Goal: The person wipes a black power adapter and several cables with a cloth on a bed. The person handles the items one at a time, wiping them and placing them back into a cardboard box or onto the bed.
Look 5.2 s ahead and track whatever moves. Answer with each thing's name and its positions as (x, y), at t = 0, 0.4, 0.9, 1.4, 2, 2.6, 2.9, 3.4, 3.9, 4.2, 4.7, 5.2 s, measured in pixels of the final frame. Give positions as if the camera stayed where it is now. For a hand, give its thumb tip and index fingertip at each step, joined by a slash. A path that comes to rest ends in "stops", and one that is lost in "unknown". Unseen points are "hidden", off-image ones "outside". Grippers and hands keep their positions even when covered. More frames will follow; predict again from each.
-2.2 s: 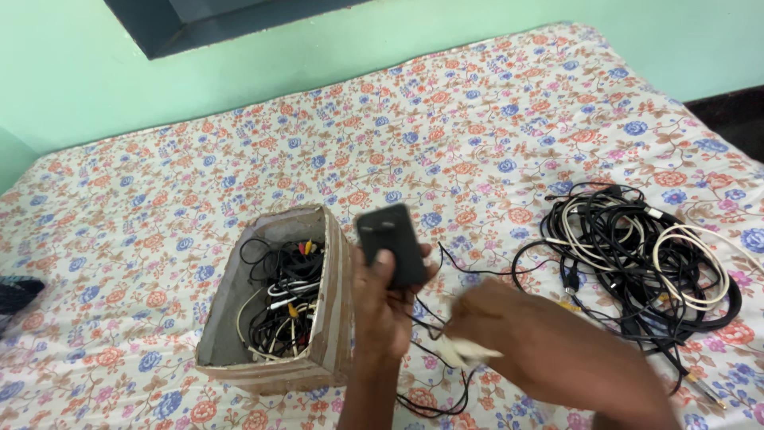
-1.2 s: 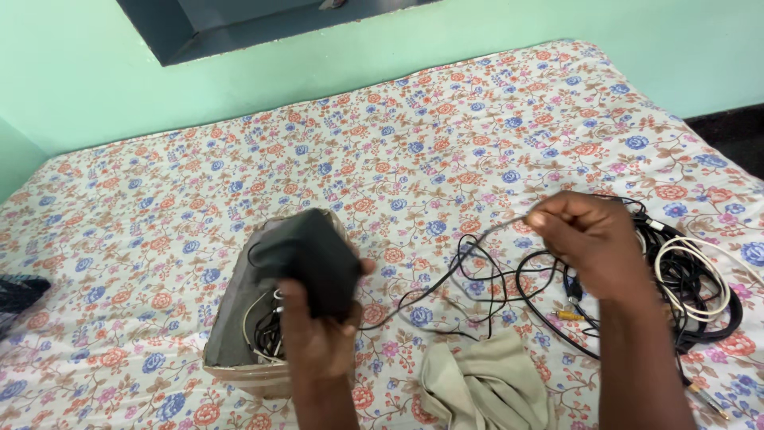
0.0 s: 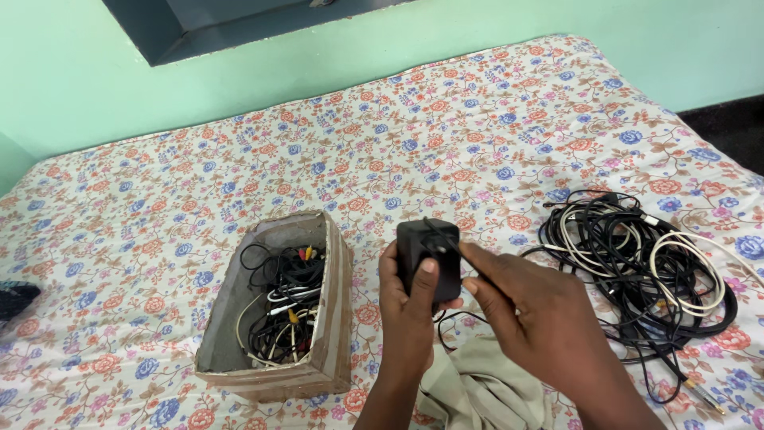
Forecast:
black power adapter with cord: (430, 258) (402, 249) (316, 255) (259, 285) (277, 279) (346, 273) (350, 280) (329, 272) (405, 289) (484, 304) (459, 286) (419, 256)
left hand: (424, 260)/(414, 237) (378, 259)/(395, 247) (317, 273)/(319, 237) (253, 312)/(259, 261) (271, 313)/(274, 256) (313, 294)/(352, 254) (318, 304)/(361, 255) (301, 302)/(334, 249) (405, 321)/(408, 259) (492, 350)/(474, 279) (481, 324)/(449, 265) (441, 281)/(404, 241)
right hand: (473, 287)/(468, 249) (436, 320)/(415, 274) (484, 266)/(471, 257) (515, 247)/(504, 215) (434, 337)/(409, 304) (530, 237)/(521, 240) (505, 246)/(489, 237) (444, 365)/(428, 359) (450, 278)/(451, 280) (500, 266)/(496, 261) (507, 271)/(516, 263) (475, 296)/(468, 266)

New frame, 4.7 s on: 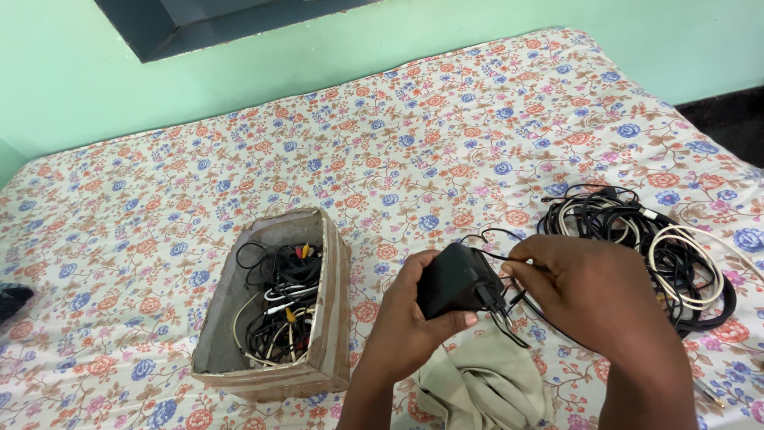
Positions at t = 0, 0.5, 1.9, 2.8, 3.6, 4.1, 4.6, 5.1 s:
black power adapter with cord: (458, 282) (417, 252) (352, 247) (348, 244) (366, 263) (423, 293) (438, 293) (444, 295)
left hand: (480, 319)/(448, 261) (440, 276)/(402, 237) (350, 258)/(355, 230) (326, 267)/(350, 230) (331, 278)/(369, 236) (416, 312)/(416, 262) (447, 324)/(430, 267) (450, 327)/(438, 269)
right hand: (506, 267)/(515, 258) (474, 291)/(467, 261) (407, 346)/(415, 332) (409, 313)/(423, 311) (459, 313)/(457, 304) (509, 237)/(512, 239) (489, 239)/(496, 250) (505, 239)/(508, 244)

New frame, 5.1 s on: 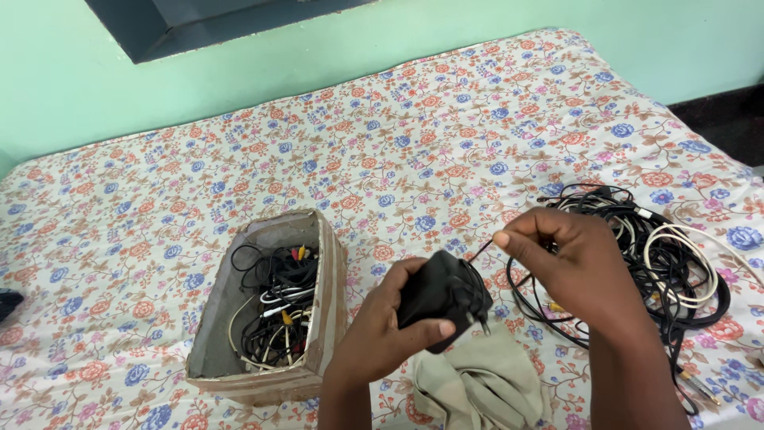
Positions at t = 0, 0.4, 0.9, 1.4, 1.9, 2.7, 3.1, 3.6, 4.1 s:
black power adapter with cord: (443, 296) (431, 275) (406, 254) (369, 242) (306, 243) (344, 251) (367, 259) (312, 237) (386, 270)
left hand: (449, 328)/(436, 270) (444, 303)/(416, 252) (420, 269)/(388, 235) (370, 254)/(372, 232) (298, 255)/(312, 233) (352, 267)/(343, 231) (372, 274)/(370, 238) (303, 241)/(319, 225) (358, 277)/(399, 238)
right hand: (503, 240)/(506, 245) (488, 288)/(470, 264) (447, 315)/(435, 279) (429, 353)/(393, 336) (524, 323)/(483, 301) (472, 302)/(469, 296) (480, 236)/(465, 234) (508, 378)/(493, 378) (520, 211)/(518, 211)

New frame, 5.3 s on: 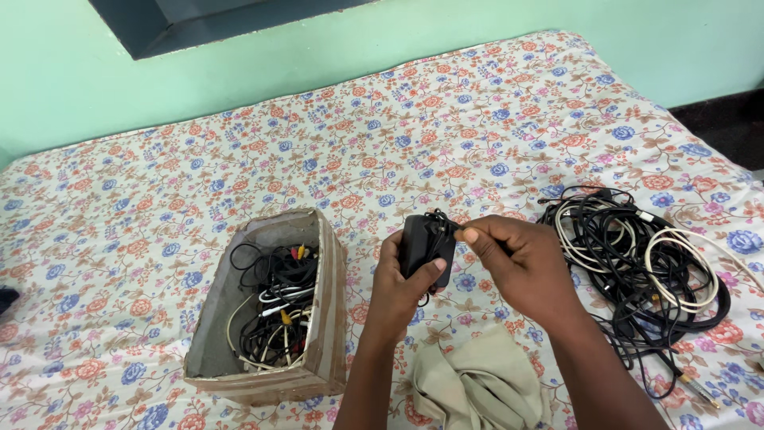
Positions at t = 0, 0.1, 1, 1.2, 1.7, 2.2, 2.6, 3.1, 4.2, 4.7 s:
black power adapter with cord: (427, 247) (426, 248) (408, 237) (402, 238) (343, 233) (412, 279) (445, 284) (440, 272) (436, 273) (416, 248)
left hand: (439, 261)/(416, 234) (436, 259)/(415, 234) (398, 251)/(396, 228) (380, 258)/(386, 230) (340, 244)/(350, 221) (386, 298)/(418, 252) (450, 312)/(438, 258) (451, 298)/(427, 249) (447, 305)/(423, 248) (439, 270)/(403, 234)
right hand: (465, 235)/(459, 237) (460, 244)/(454, 240) (439, 273)/(430, 257) (427, 285)/(422, 275) (399, 330)/(411, 327) (476, 274)/(473, 272) (516, 224)/(525, 217) (493, 245)/(504, 242) (545, 215)/(552, 206) (467, 267)/(469, 253)

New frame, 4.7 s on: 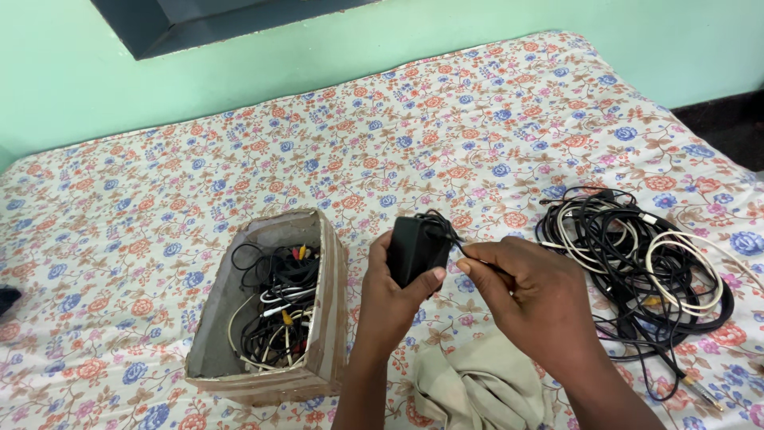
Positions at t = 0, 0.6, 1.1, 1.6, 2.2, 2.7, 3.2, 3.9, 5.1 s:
black power adapter with cord: (418, 248) (417, 245) (347, 236) (370, 257) (439, 288) (414, 268) (365, 239) (392, 225) (234, 302)
pale beige cloth: (479, 382) (479, 382) (479, 382) (479, 382) (479, 382) (479, 382) (485, 364) (305, 288) (416, 295)
left hand: (441, 271)/(405, 235) (419, 259)/(403, 234) (344, 246)/(355, 223) (329, 267)/(382, 228) (408, 307)/(452, 252) (414, 298)/(410, 239) (396, 260)/(337, 219) (402, 260)/(363, 221) (258, 325)/(217, 302)
right hand: (468, 267)/(471, 253) (448, 281)/(437, 262) (417, 337)/(400, 317) (483, 249)/(476, 243) (478, 249)/(472, 227) (470, 271)/(449, 237) outside/(394, 404) (409, 280)/(388, 231) (444, 273)/(429, 252)

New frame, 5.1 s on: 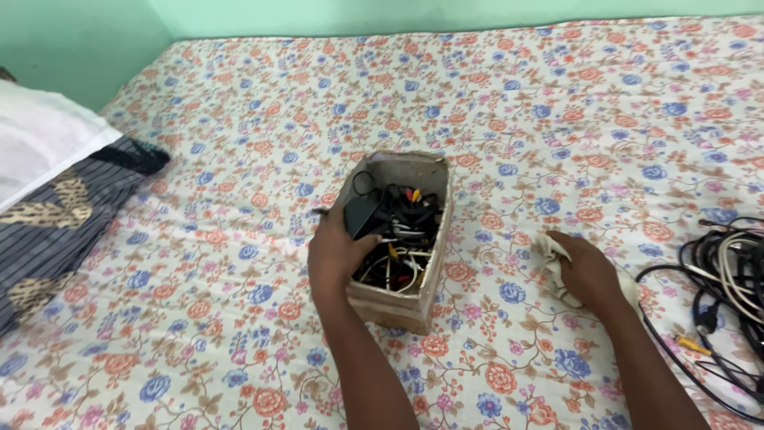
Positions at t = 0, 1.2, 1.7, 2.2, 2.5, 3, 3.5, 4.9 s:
black power adapter with cord: (363, 215) hidden (368, 241) stops
pale beige cloth: (559, 268) (538, 253) (561, 247) (585, 253) (602, 250) (613, 243) (658, 281) (746, 238)
coiled white cable: (743, 270) (743, 270) (743, 270) outside outside outside outside (568, 302)
left hand: (376, 243)/(345, 210) (403, 255)/(386, 225) (636, 325)/(649, 305) outside outside outside outside (588, 235)/(604, 234)
right hand: (561, 258)/(551, 232) (526, 244)/(512, 221) (509, 240)/(504, 214) (529, 234)/(525, 218) (542, 232)/(541, 214) (571, 238)/(571, 220) (565, 239)/(568, 229) (637, 244)/(640, 183)

